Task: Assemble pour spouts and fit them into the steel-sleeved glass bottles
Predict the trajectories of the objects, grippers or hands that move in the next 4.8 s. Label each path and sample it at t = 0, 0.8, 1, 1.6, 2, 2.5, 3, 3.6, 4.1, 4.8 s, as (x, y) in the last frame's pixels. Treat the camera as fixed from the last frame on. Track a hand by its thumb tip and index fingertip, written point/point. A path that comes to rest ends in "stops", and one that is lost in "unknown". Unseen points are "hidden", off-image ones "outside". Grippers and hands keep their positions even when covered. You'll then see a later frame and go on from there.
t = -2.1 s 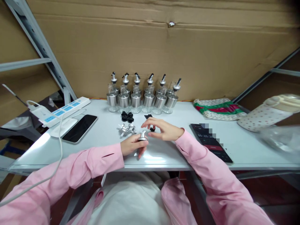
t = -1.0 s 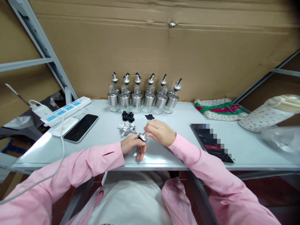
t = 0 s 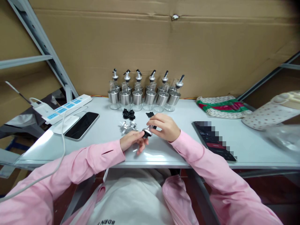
silver pour spout body: (148, 130) (145, 130) (145, 131) (146, 136) (143, 137) (152, 130) (150, 114) (146, 112) (140, 111) (135, 112)
black ribbed spout stopper: (146, 135) (146, 133) (146, 134) (147, 138) (147, 139) (158, 130) (156, 113) (151, 112) (146, 113) (141, 113)
left hand: (145, 132)/(146, 144) (146, 137)/(147, 142) (146, 137)/(147, 144) (149, 142)/(147, 150) (149, 144)/(142, 155) (150, 139)/(149, 138) (150, 121)/(146, 114) (146, 113)/(139, 112) (140, 113)/(132, 114) (133, 105)/(123, 113)
right hand: (149, 127)/(147, 127) (148, 130)/(143, 130) (148, 131)/(143, 130) (150, 139)/(144, 133) (144, 146)/(138, 128) (158, 132)/(153, 126) (154, 107)/(156, 118) (150, 109)/(152, 118) (144, 116)/(142, 113) (144, 117)/(141, 114)

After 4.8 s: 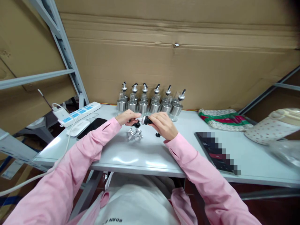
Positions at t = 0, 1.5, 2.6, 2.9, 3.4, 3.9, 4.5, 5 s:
silver pour spout body: (142, 119) (127, 116) (126, 115) (127, 116) (136, 120) (137, 130) hidden hidden
black ribbed spout stopper: (147, 121) (141, 123) stops
left hand: (141, 113)/(131, 120) (123, 112)/(127, 116) (123, 111)/(126, 116) (123, 111)/(126, 116) (133, 117)/(132, 122) (140, 140)/(142, 127) (141, 142)/(141, 131) (142, 137)/(139, 131)
right hand: (150, 125)/(147, 122) (144, 127)/(140, 122) (145, 125)/(141, 121) (144, 126)/(140, 121) (140, 123)/(138, 121) (145, 130)/(140, 133) (142, 140)/(142, 131) (142, 139)/(142, 132)

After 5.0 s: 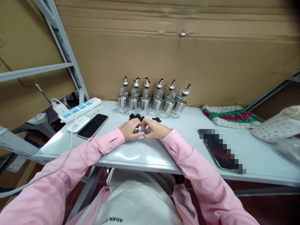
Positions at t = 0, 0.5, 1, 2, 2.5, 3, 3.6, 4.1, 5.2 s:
steel-sleeved glass bottle: (180, 106) (180, 106) (180, 106) (183, 107) (165, 148) (151, 147) (153, 145) hidden (179, 107)
silver pour spout with stopper: (186, 91) (186, 91) (186, 91) (188, 94) (185, 124) (161, 127) (176, 125) hidden (158, 116)
black spout flip lid: (188, 86) (188, 86) (188, 86) (191, 89) (192, 116) (164, 120) (183, 117) hidden (161, 113)
left hand: (144, 133)/(141, 127) (143, 142)/(143, 130) (141, 140)/(144, 132) (156, 181)/(168, 158) (157, 168)/(163, 136) (155, 164)/(161, 150) (156, 168)/(164, 147) (158, 159)/(160, 152) (161, 136)/(159, 133)
right hand: (144, 136)/(143, 128) (144, 135)/(146, 132) (145, 135)/(146, 134) (183, 95)/(190, 91) (184, 127)/(178, 120) (155, 133)/(153, 120) (165, 132)/(170, 124) unknown

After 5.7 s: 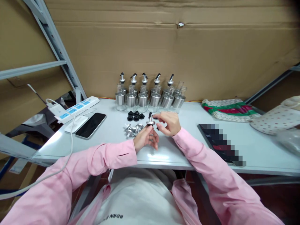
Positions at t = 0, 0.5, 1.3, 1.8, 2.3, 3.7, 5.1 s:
silver pour spout with stopper: (150, 121) (152, 130) (151, 134) (155, 144) stops
black spout flip lid: (150, 116) (153, 123) (150, 125) (166, 119) (166, 119) (159, 117) hidden
left hand: (153, 125)/(153, 132) (161, 136)/(158, 137) (164, 143)/(156, 143) (168, 156)/(157, 149) stops
right hand: (155, 124)/(152, 119) (152, 128)/(149, 122) (150, 130)/(154, 128) (164, 113)/(169, 120) (169, 121)/(164, 119) (159, 120)/(156, 117) (153, 119)/(152, 119)

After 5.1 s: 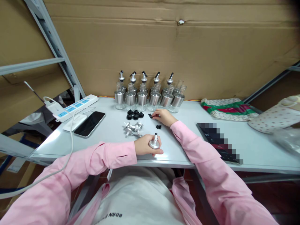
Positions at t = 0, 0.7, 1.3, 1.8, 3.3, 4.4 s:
silver pour spout with stopper: (155, 143) (154, 143) (155, 143) (155, 143) (154, 140) (154, 132)
small black nozzle tip: (156, 134) (156, 135) (156, 135) (156, 135) (151, 129) (157, 116)
left hand: (168, 157)/(158, 149) (167, 157)/(158, 149) (167, 157)/(157, 149) (167, 156)/(158, 149) (168, 148)/(160, 145) (164, 138)/(159, 142)
right hand: (153, 118)/(152, 118) (153, 119)/(153, 119) (154, 118)/(153, 119) (158, 121)/(157, 114) (150, 130)/(156, 130) (158, 117)/(157, 117)

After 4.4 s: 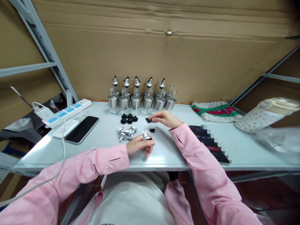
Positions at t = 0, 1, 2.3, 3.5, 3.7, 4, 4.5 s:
small black nozzle tip: (150, 120) (153, 129) stops
right hand: (151, 121)/(150, 120) (157, 127)/(152, 128) (151, 135)/(147, 132) (156, 133)/(149, 129) (156, 133)/(150, 129) (156, 133)/(150, 129) (154, 133)/(151, 129)

